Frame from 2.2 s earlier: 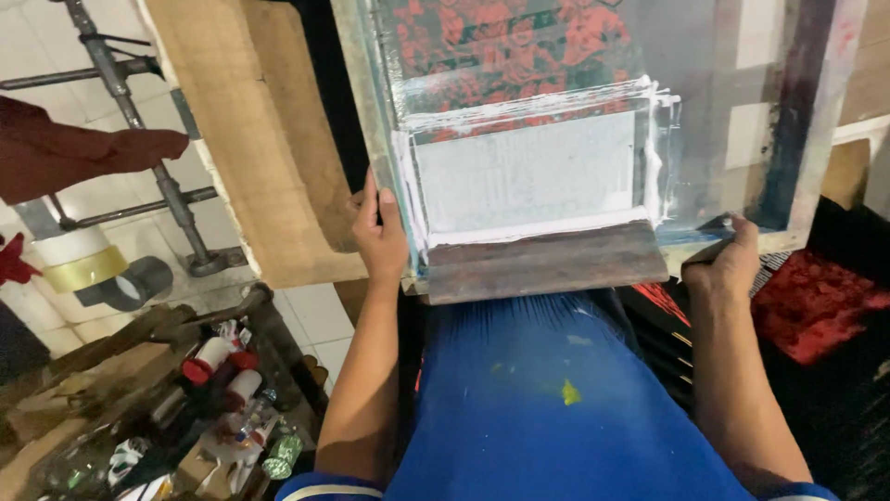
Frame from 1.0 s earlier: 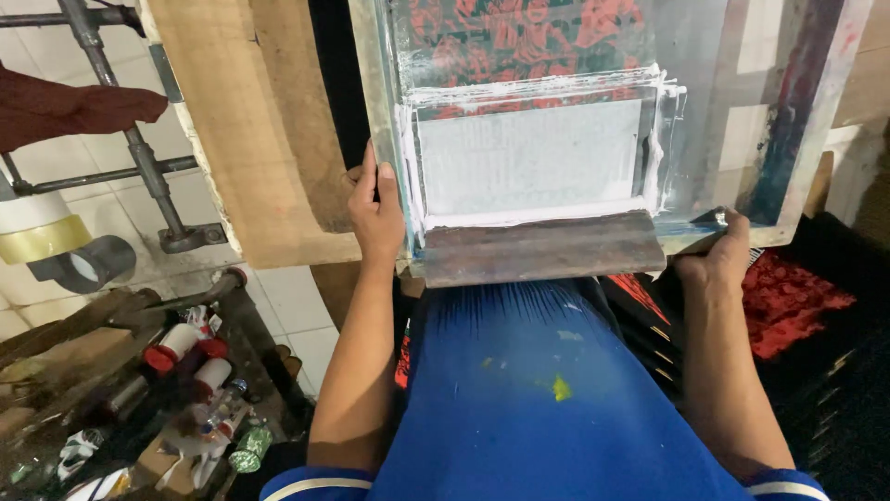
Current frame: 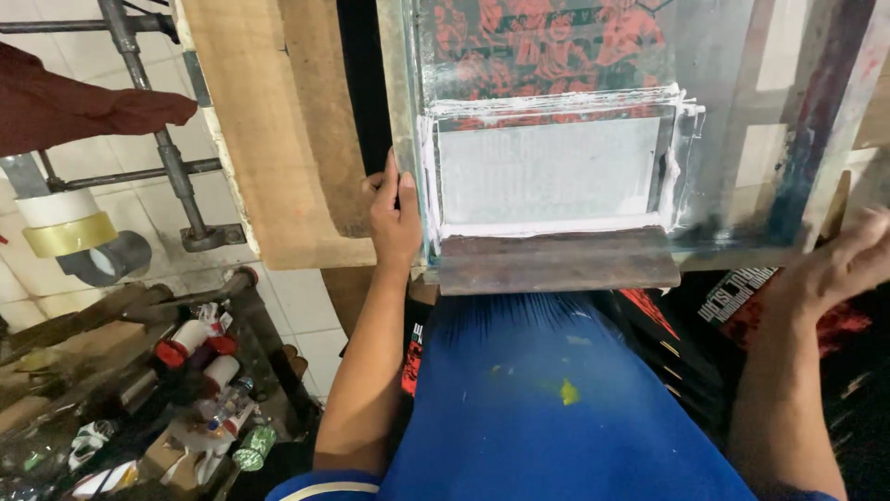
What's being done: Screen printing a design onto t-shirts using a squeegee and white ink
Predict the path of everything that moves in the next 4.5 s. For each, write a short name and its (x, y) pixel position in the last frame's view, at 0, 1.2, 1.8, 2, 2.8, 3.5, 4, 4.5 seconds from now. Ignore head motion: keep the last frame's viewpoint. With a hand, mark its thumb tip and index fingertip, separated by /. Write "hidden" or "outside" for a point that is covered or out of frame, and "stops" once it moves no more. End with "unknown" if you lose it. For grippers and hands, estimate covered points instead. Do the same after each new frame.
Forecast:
wooden screen printing frame: (622, 122) (609, 124) (609, 127) (614, 129) (593, 135) (600, 117) (587, 131) (593, 124)
wooden squeegee: (556, 263) (556, 263) (556, 263) (556, 263) (570, 230) (549, 186) (547, 198) (564, 117)
right hand: (868, 219)/(875, 197) (677, 85)/(695, 77) (626, 143)/(699, 51) (652, 186)/(653, 180) (555, 241)/(557, 225) (551, 185)/(536, 176) (554, 199)/(539, 194) (570, 123)/(553, 121)

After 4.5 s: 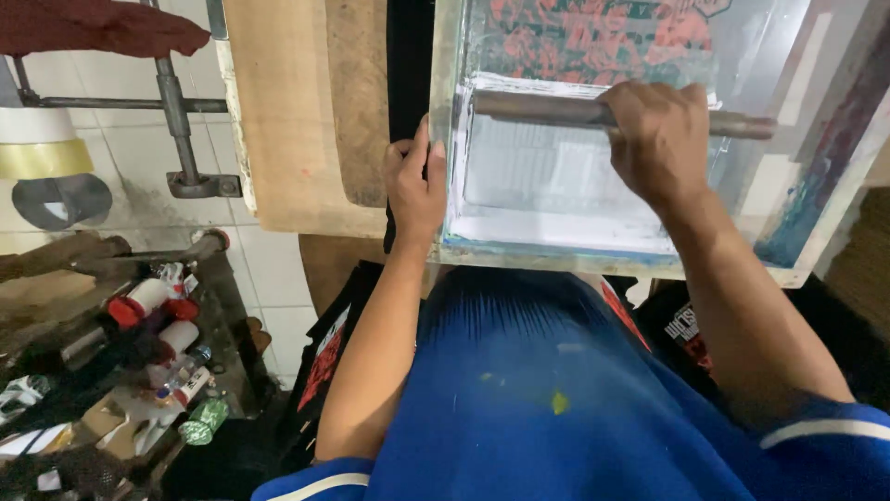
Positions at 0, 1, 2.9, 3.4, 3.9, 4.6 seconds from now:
wooden screen printing frame: (651, 125) (662, 130) (750, 481) (764, 429) (702, 175) (653, 138)
wooden squeegee: (622, 114) (579, 258) outside outside (603, 302) (579, 262)
left hand: (437, 150)/(424, 119) (437, 146)/(425, 115) (687, 365)/(721, 337) (674, 330)/(706, 295) (476, 183)/(472, 150) (434, 166)/(421, 137)
right hand: (626, 121)/(610, 116) (658, 258)/(694, 219) unknown

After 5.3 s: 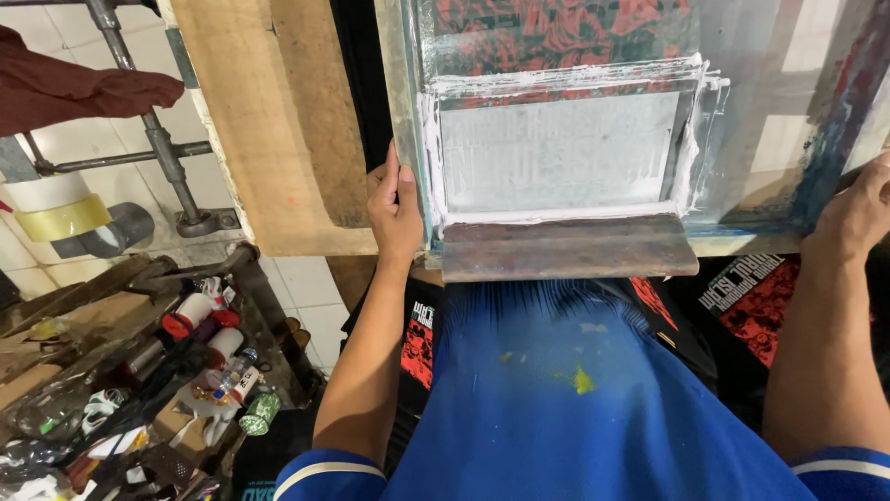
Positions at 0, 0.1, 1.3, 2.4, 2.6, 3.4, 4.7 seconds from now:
right hand: (886, 162)/(868, 156) (885, 159)/(864, 153) outside/(857, 177) outside/(855, 163) outside/(857, 166) outside/(852, 163) (878, 168)/(876, 143)

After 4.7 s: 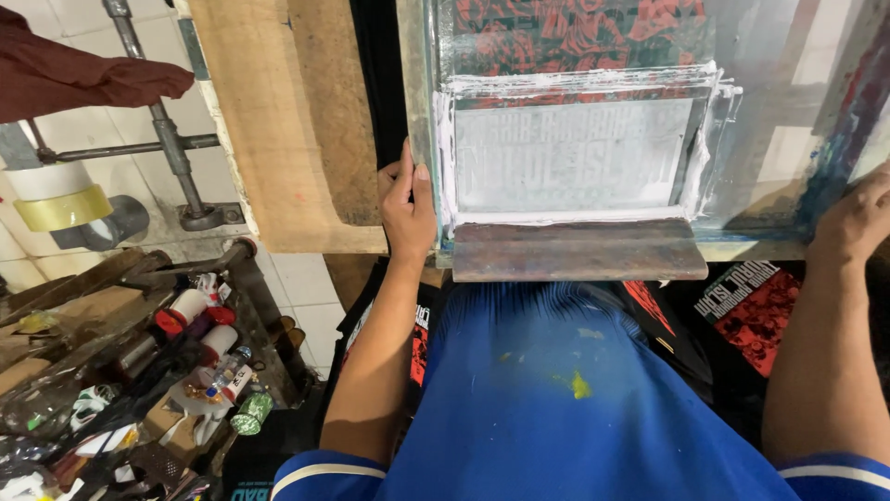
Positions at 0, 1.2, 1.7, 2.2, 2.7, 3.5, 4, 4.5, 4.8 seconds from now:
right hand: (884, 177)/(882, 152) (889, 165)/(874, 156) outside/(867, 177) outside/(867, 162) (889, 161)/(882, 174) (653, 271)/(651, 267) (620, 269)/(624, 257) (621, 273)/(635, 268) (607, 262)/(614, 258)

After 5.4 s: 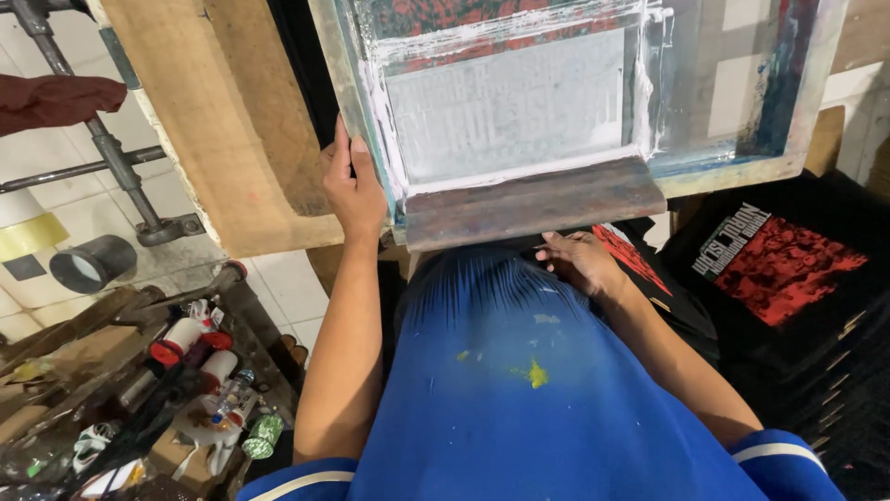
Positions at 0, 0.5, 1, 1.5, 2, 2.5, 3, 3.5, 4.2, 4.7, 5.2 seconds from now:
wooden screen printing frame: (578, 86) (579, 94) (582, 95) (584, 93) (581, 93) (579, 91) (574, 88) (568, 79) (554, 63) stops
wooden squeegee: (534, 206) (534, 206) (534, 206) (534, 206) (534, 206) (534, 206) (534, 206) (530, 187) (529, 196) (529, 196) (535, 190)
right hand: (541, 236)/(541, 243) (536, 229)/(533, 230) (532, 231)/(535, 229) (527, 228)/(532, 237) (533, 234)/(534, 221) (539, 238)/(541, 222) (565, 266)/(572, 266) (505, 211)/(499, 186) (501, 218)/(501, 192) (501, 217)/(500, 192) (511, 209)/(505, 183)

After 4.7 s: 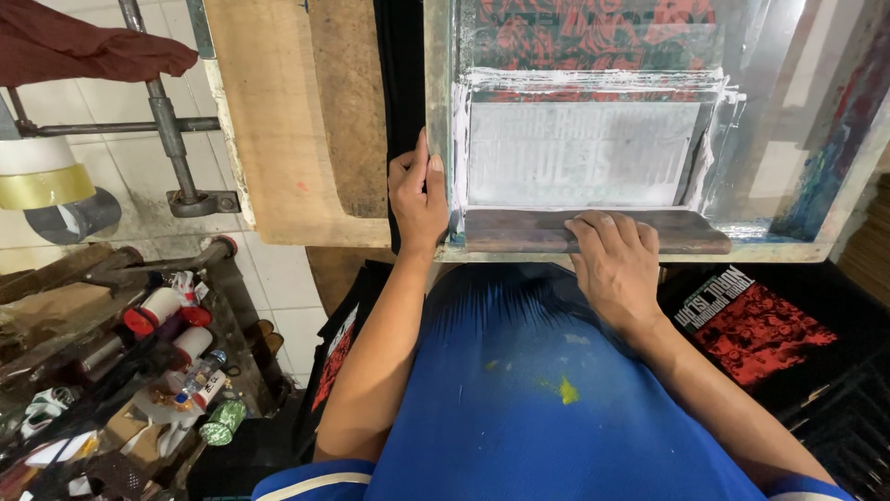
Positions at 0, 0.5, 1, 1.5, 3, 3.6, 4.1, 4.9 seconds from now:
wooden squeegee: (595, 232) (600, 227) (595, 220) (617, 69) (589, 198) (608, 138) (589, 236) (583, 251)
right hand: (566, 247)/(570, 224) (574, 240)/(574, 215) (582, 230)/(585, 214) (620, 72)/(606, 64) (579, 194)/(571, 196) (602, 146)/(591, 136) (580, 237)/(572, 229) (858, 157)/(848, 212)

